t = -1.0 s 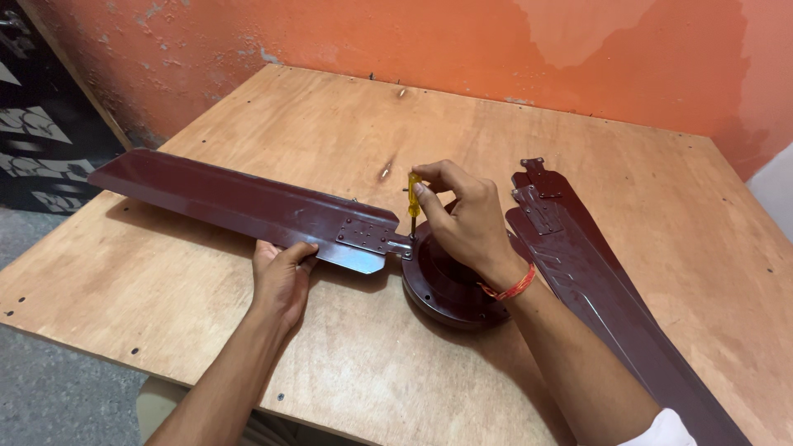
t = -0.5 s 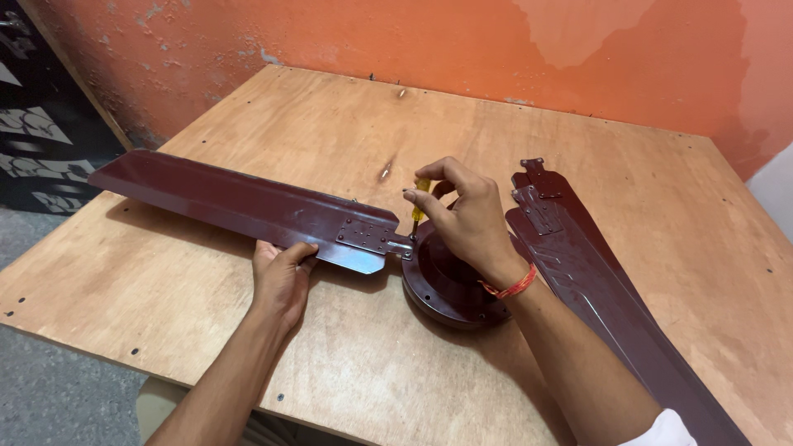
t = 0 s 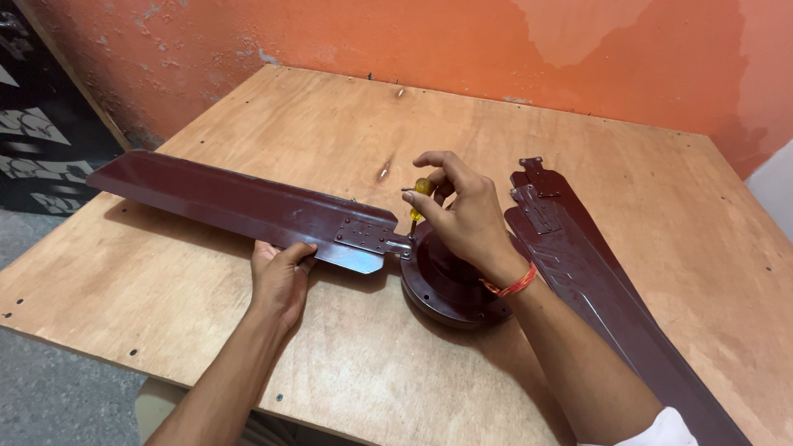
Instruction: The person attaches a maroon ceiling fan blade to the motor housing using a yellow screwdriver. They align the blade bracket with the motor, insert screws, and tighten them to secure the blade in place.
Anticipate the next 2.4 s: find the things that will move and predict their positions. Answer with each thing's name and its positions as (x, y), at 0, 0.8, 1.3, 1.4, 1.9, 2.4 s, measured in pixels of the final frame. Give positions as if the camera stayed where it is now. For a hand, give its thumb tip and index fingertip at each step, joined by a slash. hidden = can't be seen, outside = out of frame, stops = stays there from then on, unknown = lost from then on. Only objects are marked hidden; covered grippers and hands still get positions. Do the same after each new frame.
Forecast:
yellow screwdriver: (418, 208) (417, 206) (414, 203) (412, 201) (416, 205) (428, 190)
right hand: (410, 195)/(420, 170) (402, 198)/(422, 187) (410, 190)/(409, 167) (414, 187)/(409, 163) (412, 189)/(421, 177) (450, 154)/(452, 159)

